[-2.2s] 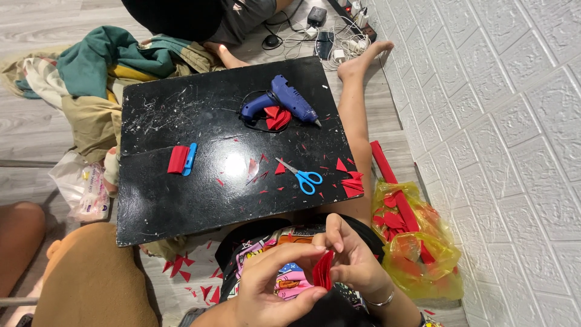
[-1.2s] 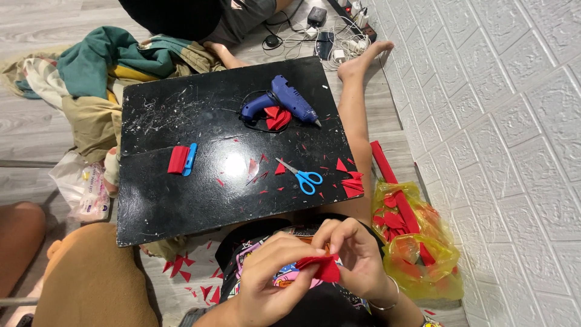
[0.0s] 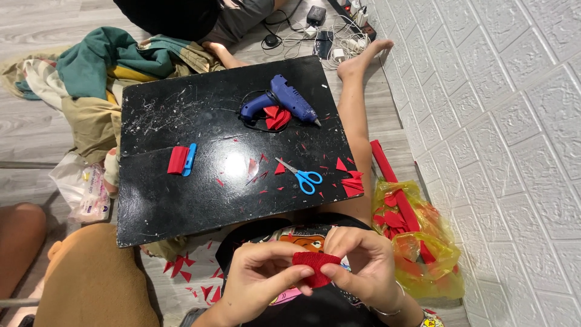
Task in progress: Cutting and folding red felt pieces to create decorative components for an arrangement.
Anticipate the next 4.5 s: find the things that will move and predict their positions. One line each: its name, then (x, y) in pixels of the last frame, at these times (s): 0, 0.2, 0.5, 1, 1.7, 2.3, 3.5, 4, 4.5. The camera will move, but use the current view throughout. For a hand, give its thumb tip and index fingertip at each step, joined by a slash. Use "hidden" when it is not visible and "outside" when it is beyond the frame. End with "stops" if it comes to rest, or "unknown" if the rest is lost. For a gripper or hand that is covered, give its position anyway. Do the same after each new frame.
red felt petal stack: (317, 267) (317, 267) (317, 264) (316, 264) (315, 266) (317, 258) (315, 254) (317, 261) (318, 277)
red felt petal stack: (313, 265) (313, 265) (313, 263) (312, 263) (310, 265) (311, 255) (311, 252) (311, 259) (314, 274)
left hand: (306, 275)/(310, 260) (306, 276)/(309, 255) (304, 275)/(308, 252) (299, 265)/(309, 253) (296, 262)/(306, 254) (305, 274)/(302, 254) (292, 273)/(304, 250) (302, 270)/(304, 256) (300, 277)/(305, 267)
right hand: (323, 270)/(334, 264) (322, 271)/(333, 264) (322, 273)/(334, 259) (322, 271)/(334, 256) (325, 267)/(333, 254) (323, 268)/(333, 252) (320, 265)/(333, 252) (321, 276)/(334, 260) (325, 287)/(338, 270)

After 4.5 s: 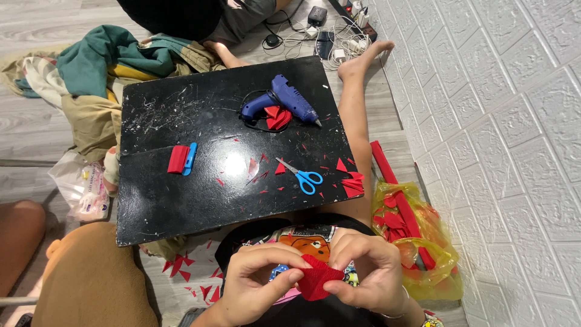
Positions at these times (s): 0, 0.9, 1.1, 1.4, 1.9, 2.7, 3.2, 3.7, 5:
red felt petal stack: (319, 277) (317, 260) (315, 252) (311, 234) (348, 205) (284, 191) (286, 192) (288, 192) (271, 199)
red felt petal stack: (314, 274) (312, 258) (310, 253) (307, 236) (271, 179) stops
clear plastic petal template: (253, 167) (253, 167) (253, 167) (253, 167) (253, 167) (253, 167) (247, 170) (248, 165) (266, 181)
left hand: (300, 277)/(305, 267) (311, 277)/(312, 257) (306, 264)/(310, 248) (310, 251)/(310, 233) (269, 183)/(268, 178) (262, 177)/(261, 172) (253, 177)/(249, 167) (250, 177)/(248, 168) (274, 199)/(275, 191)
right hand: (325, 287)/(338, 270) (320, 275)/(331, 259) (320, 255)/(330, 236) (320, 244)/(322, 232) (363, 209)/(369, 201) (289, 189)/(290, 184) (294, 190)/(293, 184) (294, 190)/(295, 184) (312, 188)/(315, 181)

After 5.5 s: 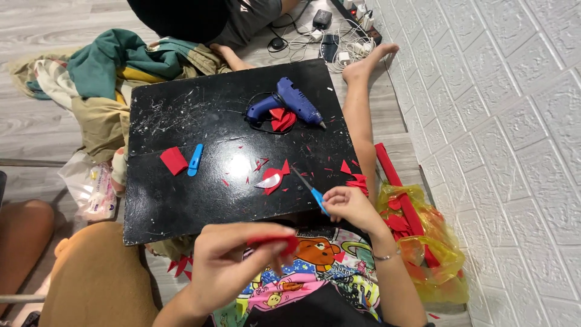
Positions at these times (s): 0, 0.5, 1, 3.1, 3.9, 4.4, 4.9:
blue-handled scissors: (314, 193) (358, 282) (347, 287) (342, 283) stops
red felt petal stack: (275, 243) (299, 278) (301, 279) (295, 277) (296, 276) stops
left hand: (280, 247)/(291, 234) (316, 292)/(321, 275) (314, 292)/(324, 272) (314, 286)/(319, 269) stops
right hand: (326, 207)/(323, 204) (378, 323)/(338, 272) (362, 326)/(338, 274) (344, 322)/(344, 276) (342, 322)/(344, 277) stops

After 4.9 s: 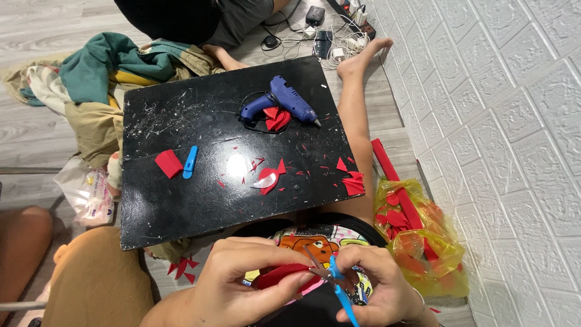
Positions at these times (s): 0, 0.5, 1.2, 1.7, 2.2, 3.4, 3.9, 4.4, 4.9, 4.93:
red felt petal stack: (281, 274) (280, 272) (279, 271) (287, 292) (288, 298) stops
left hand: (303, 285)/(309, 270) (303, 283)/(305, 270) (301, 281)/(305, 270) (300, 292)/(303, 285) (302, 293)/(301, 288) (297, 292)/(306, 284) (298, 291)/(308, 284) (297, 293)/(306, 286) stops
right hand: (336, 318)/(340, 279) (337, 317)/(341, 280) (337, 317)/(342, 282) (348, 321)/(346, 290) (351, 326)/(347, 298) stops

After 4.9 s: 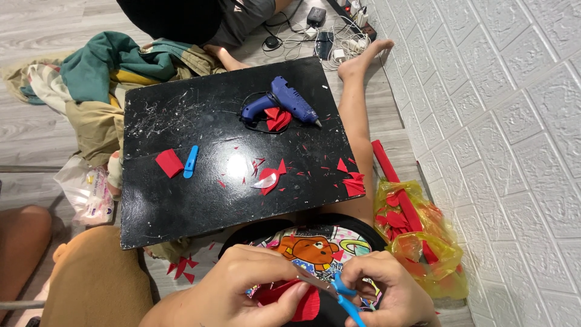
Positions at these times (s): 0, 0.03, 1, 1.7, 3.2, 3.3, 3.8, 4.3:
blue-handled scissors: (337, 292) (337, 292) (338, 293) (338, 294) (318, 174) stops
red felt petal stack: (290, 298) (290, 298) (289, 301) (287, 303) (274, 124) stops
left hand: (295, 295)/(309, 283) (295, 295)/(309, 283) (295, 298)/(310, 291) (293, 301)/(305, 295) (261, 131)/(268, 126) (262, 130)/(267, 123) (274, 136)/(271, 129) (277, 133)/(269, 126)
right hand: (348, 324)/(350, 298) (348, 325)/(350, 298) (351, 323)/(354, 298) (353, 323)/(356, 299) (326, 182)/(326, 181) stops

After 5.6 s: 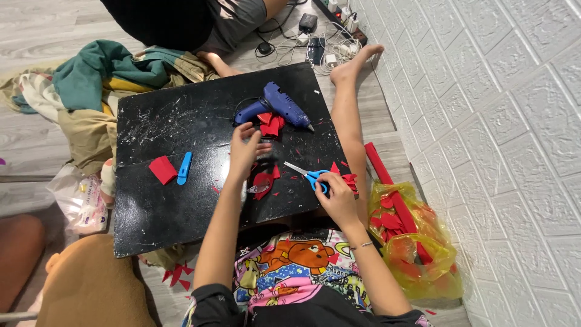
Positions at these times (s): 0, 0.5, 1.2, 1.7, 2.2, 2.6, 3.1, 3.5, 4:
blue-handled scissors: (310, 176) (310, 175) (310, 177) (311, 165) (373, 220) (369, 240) (352, 257) (346, 263) (342, 273)
red felt petal stack: (263, 184) (263, 182) (263, 187) (243, 154) (288, 256) (300, 276) (302, 281) (292, 277) (283, 271)
left hand: (256, 133)/(248, 126) (263, 189)/(256, 179) (266, 187)/(257, 184) (238, 155)/(235, 148) (284, 269)/(245, 226) (294, 288)/(284, 263) (293, 291)/(288, 273) (298, 285)/(315, 257) (297, 270)/(310, 263)
right hand: (317, 184)/(318, 183) (317, 184)/(318, 182) (325, 186)/(319, 173) (322, 174)/(319, 158) (327, 234)/(330, 220) (329, 268)/(325, 256) (319, 281)/(321, 265) (310, 280)/(314, 258) (313, 283)/(322, 254)

